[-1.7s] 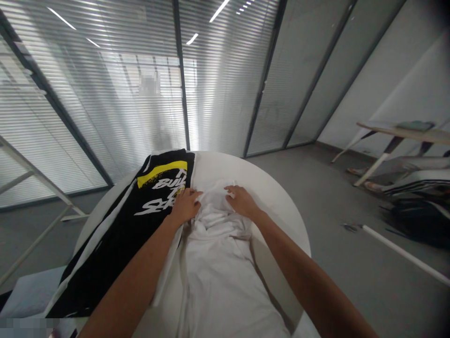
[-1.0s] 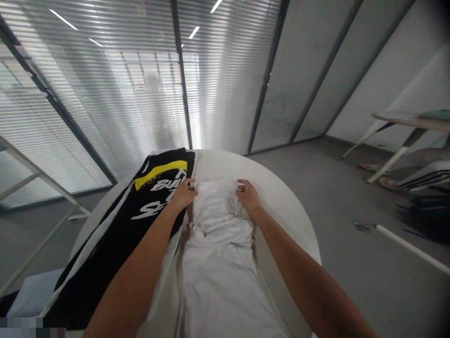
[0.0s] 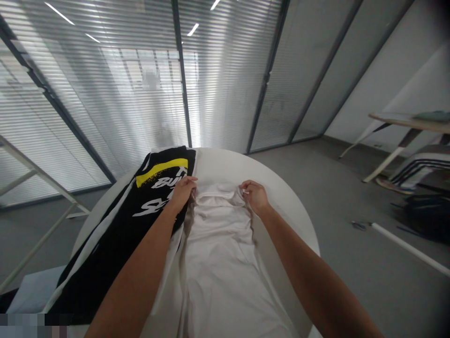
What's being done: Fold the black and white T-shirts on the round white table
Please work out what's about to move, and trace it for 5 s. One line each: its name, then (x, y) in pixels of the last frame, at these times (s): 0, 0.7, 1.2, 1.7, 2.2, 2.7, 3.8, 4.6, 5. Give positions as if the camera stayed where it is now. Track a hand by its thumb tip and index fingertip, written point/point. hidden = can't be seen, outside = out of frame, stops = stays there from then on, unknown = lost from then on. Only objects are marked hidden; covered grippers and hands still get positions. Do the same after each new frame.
left hand: (195, 185)/(197, 180) (194, 188)/(195, 182) (199, 192)/(194, 185) (203, 191)/(200, 178) (202, 191)/(201, 186) (199, 183)/(195, 175) (193, 183)/(193, 183) (199, 190)/(198, 188) (200, 196)/(200, 187)
right hand: (244, 188)/(240, 188) (242, 200)/(237, 206) (237, 193)/(234, 194) (239, 195)/(242, 192) (242, 189)/(241, 185) (245, 181)/(248, 178) (244, 187)/(242, 190) (238, 189)/(238, 185) (234, 195)/(235, 197)

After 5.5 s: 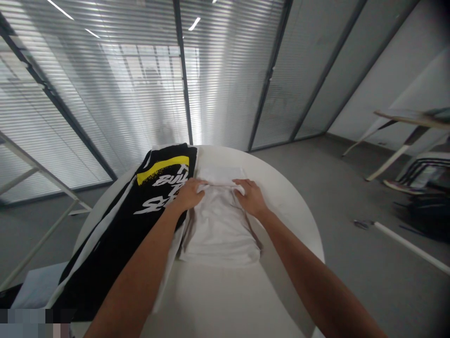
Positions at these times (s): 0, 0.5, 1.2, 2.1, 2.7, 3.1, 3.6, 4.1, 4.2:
white T-shirt: (221, 219) (221, 217) (225, 207) (227, 207) (227, 207) (228, 213) (230, 235) (232, 242) (231, 242)
left hand: (202, 192)/(207, 183) (200, 227)/(190, 220) (202, 229)/(209, 208) (203, 240)/(208, 242) (204, 243)/(208, 243) (219, 229)/(215, 228) (214, 211)/(212, 214) (205, 189)/(199, 191) (206, 190)/(199, 192)
right hand: (236, 191)/(233, 182) (229, 202)/(229, 193) (236, 204)/(234, 195) (248, 238)/(247, 232) (250, 242)/(251, 245) (238, 205)/(235, 206) (236, 202)/(241, 209) (248, 187)/(246, 183) (247, 188)/(246, 182)

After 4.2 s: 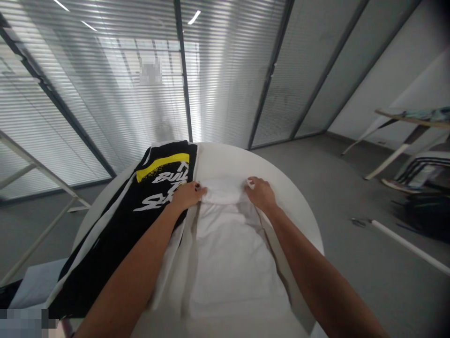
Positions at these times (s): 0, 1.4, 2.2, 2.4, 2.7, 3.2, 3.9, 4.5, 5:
white T-shirt: (232, 240) (225, 226) (226, 225) (226, 225) (226, 225) (227, 229) (219, 207) (224, 204) (225, 206)
left hand: (206, 188)/(199, 190) (196, 183)/(197, 181) (214, 190)/(217, 181) (217, 198)/(218, 187) (211, 194)/(208, 186) (199, 199)/(203, 195) unknown
right hand: (248, 186)/(247, 180) (249, 186)/(248, 190) (231, 192)/(229, 181) (227, 200)/(223, 188) (241, 192)/(243, 186) (236, 190)/(239, 190) (237, 192)/(237, 189) (250, 180)/(247, 175) (233, 193)/(234, 185)

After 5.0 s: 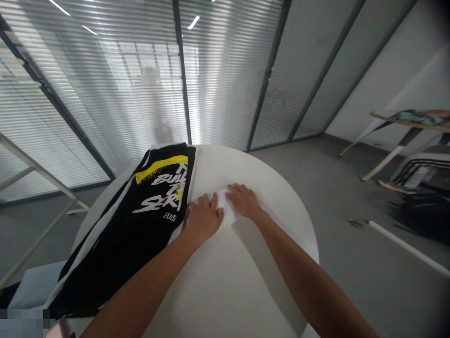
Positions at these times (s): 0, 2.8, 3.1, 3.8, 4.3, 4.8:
white T-shirt: (222, 207) (278, 192) stops
black T-shirt with yellow and white print: (142, 217) (142, 217) (138, 232) (135, 236) (143, 253) (180, 233)
left hand: (220, 208)/(215, 194) (133, 220)/(123, 226) (135, 218)/(131, 226) (127, 224)/(124, 226) (191, 180)/(194, 175) (214, 236)/(216, 232)
right hand: (230, 194)/(231, 186) (229, 207)/(232, 193) (229, 207)/(231, 193) (229, 206)/(232, 193) (233, 205)/(232, 196) (236, 204)/(233, 199)

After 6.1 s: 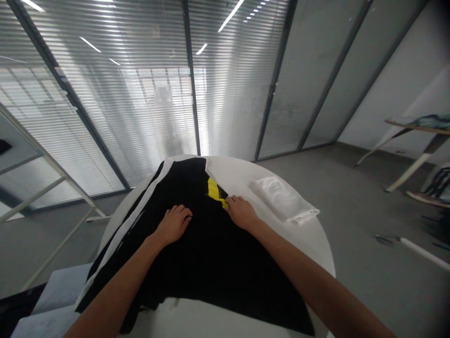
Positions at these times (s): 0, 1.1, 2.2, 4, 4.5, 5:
black T-shirt with yellow and white print: (200, 240) (213, 243) (217, 244) (208, 242) (212, 241) (216, 241)
left hand: (190, 218)/(192, 218) (179, 192)/(179, 193) (190, 204)/(192, 196) (154, 188)/(158, 193) unknown
right hand: (227, 208)/(227, 204) (229, 187)/(230, 190) (260, 183)/(260, 177) (221, 198)/(222, 190) unknown

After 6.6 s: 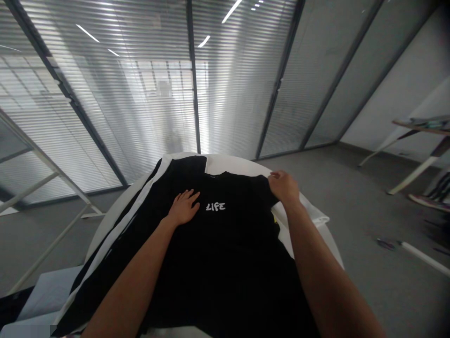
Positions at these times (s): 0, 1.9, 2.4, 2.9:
right hand: (271, 178)/(270, 174) (275, 185)/(276, 187) unknown

